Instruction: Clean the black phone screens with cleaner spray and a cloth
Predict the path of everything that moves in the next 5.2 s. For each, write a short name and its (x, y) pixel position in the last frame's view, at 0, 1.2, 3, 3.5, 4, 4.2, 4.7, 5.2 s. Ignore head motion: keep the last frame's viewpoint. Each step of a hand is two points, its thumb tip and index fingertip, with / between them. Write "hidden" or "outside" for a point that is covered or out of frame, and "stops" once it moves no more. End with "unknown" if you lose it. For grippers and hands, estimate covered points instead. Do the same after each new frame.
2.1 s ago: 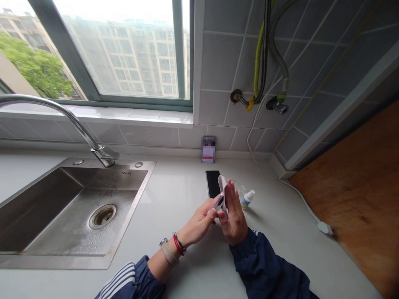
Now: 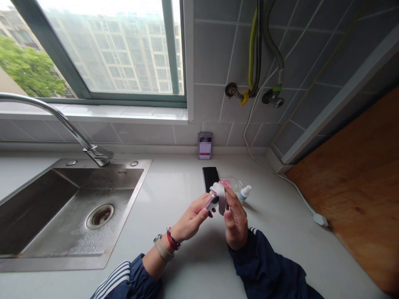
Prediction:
lilac smartphone with black screen: (212, 203) (210, 205) hidden (197, 201) (186, 195) (186, 194) (190, 197) (191, 193)
light gray cleaning cloth: (220, 197) (213, 194) (208, 189) (198, 194) (199, 209) (201, 214) (196, 212) (192, 219)
left hand: (208, 209)/(220, 206) (208, 201)/(220, 195) unknown
right hand: (227, 212)/(221, 190) (211, 218)/(206, 194) (210, 207)/(203, 193) (199, 221)/(191, 204) (206, 213)/(199, 211) (210, 204)/(205, 202) (201, 215)/(196, 208) (198, 219)/(193, 208)

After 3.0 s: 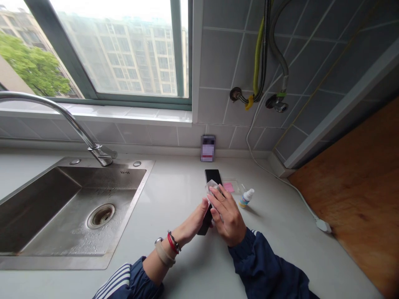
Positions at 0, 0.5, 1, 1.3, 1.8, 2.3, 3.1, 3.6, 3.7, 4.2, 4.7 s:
lilac smartphone with black screen: hidden (200, 203) (189, 197) (189, 196) (193, 199) (194, 195) (193, 195) (192, 195) (192, 194) (194, 192) (195, 196)
light gray cleaning cloth: (212, 192) (202, 196) (203, 211) (205, 217) (200, 215) (195, 222) (202, 217) (202, 218) (202, 218) (206, 219) (204, 214)
right hand: (214, 210)/(207, 195) (202, 224)/(194, 206) (210, 216)/(203, 214) (214, 207)/(208, 204) (204, 218)/(200, 210) (201, 221)/(197, 210) (205, 214)/(199, 202) (205, 214)/(201, 202) (205, 215)/(201, 202) (204, 216)/(201, 200) (205, 211)/(205, 200)

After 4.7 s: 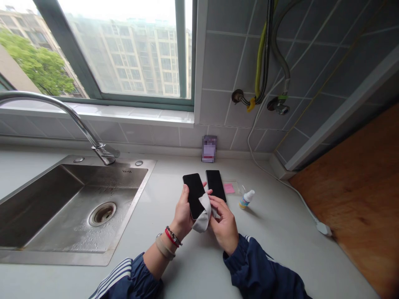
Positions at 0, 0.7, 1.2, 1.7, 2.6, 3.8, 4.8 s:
lilac smartphone with black screen: (195, 196) (213, 208) (216, 211) (217, 213) (217, 211) (219, 212) (223, 203)
light gray cleaning cloth: (204, 213) (215, 212) (220, 208) (221, 208) (224, 205) hidden (233, 221)
left hand: (187, 184)/(205, 184) (210, 198)/(220, 195) (226, 222)/(228, 200) (229, 226)/(228, 202) (212, 199)/(226, 197) (213, 201)/(231, 217) (224, 220)/(228, 198)
right hand: (206, 211)/(205, 200) (218, 199)/(219, 194) (221, 201)/(225, 189) (225, 199)/(222, 200) (230, 195)/(225, 193) unknown

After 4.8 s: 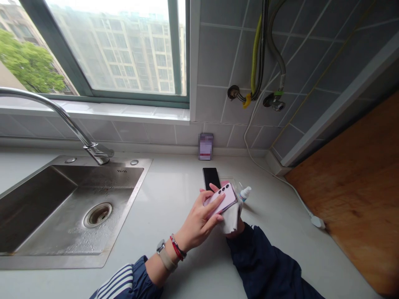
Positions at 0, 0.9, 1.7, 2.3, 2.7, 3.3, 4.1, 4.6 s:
lilac smartphone with black screen: (220, 200) (218, 197) (211, 200) (206, 205) (212, 213) (197, 196) (190, 192) (199, 196)
light gray cleaning cloth: (230, 218) (220, 209) (211, 215) (210, 194) (218, 189) (201, 195) (197, 199) (204, 194)
left hand: (221, 217)/(225, 195) (211, 207)/(220, 192) (203, 193)/(220, 199) (199, 195)/(213, 189) (208, 199)/(221, 195) (189, 188)/(206, 192) (184, 183)/(202, 183) (193, 187)/(205, 187)
right hand: (228, 193)/(207, 185) (214, 202)/(212, 198) (219, 201)/(223, 211) (202, 216)/(205, 193) (210, 211)/(217, 185) (189, 241)/(191, 203) (193, 230)/(191, 204) (191, 229)/(194, 199)

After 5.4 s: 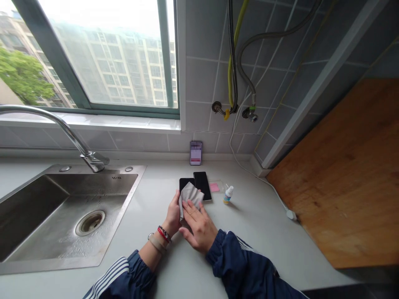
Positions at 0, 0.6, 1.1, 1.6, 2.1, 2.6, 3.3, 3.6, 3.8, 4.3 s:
lilac smartphone with black screen: (187, 198) (188, 200) (186, 199) (187, 200) (186, 201) (189, 202) (189, 204) (187, 204) (190, 208) (179, 195)
light gray cleaning cloth: (191, 199) (194, 192) (190, 190) (189, 191) (188, 191) (194, 192) (194, 192) (192, 194) (194, 192) (181, 201)
left hand: (182, 190)/(191, 187) (184, 191)/(192, 188) (181, 191)/(190, 189) (182, 192)/(191, 192) (182, 193)/(192, 194) (185, 193)/(195, 188) (184, 193)/(195, 190) (183, 192)/(196, 190) (189, 195)/(199, 190) (165, 186)/(186, 184)
right hand: (181, 228)/(181, 206) (186, 213)/(186, 192) (186, 213)/(182, 196) (188, 212)/(181, 197) (188, 212)/(181, 199) (191, 206)/(193, 188) (189, 209)/(191, 189) (187, 213)/(187, 192) (193, 204)/(196, 186) (174, 235)/(172, 209)

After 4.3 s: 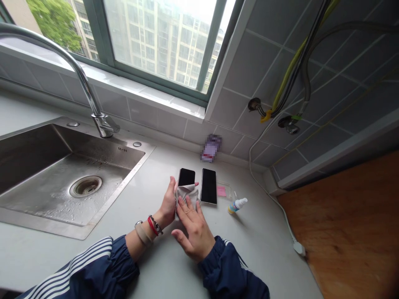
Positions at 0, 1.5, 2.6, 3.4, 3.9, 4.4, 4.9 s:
lilac smartphone with black screen: (185, 190) (192, 199) (196, 208) (183, 188) (186, 192) (186, 206) (189, 215)
light gray cleaning cloth: (186, 199) (202, 192) (208, 192) (188, 200) (192, 199) (196, 199) (204, 197)
left hand: (174, 176)/(195, 181) (193, 189)/(203, 181) (197, 194)/(208, 189) (171, 172)/(190, 173) (179, 175)/(197, 178) (188, 183)/(203, 188) (192, 188)/(206, 193)
right hand: (172, 234)/(176, 204) (186, 217)/(190, 194) (195, 209)/(206, 190) (182, 222)/(177, 209) (179, 222)/(185, 201) (173, 231)/(185, 198) (185, 217)/(198, 193)

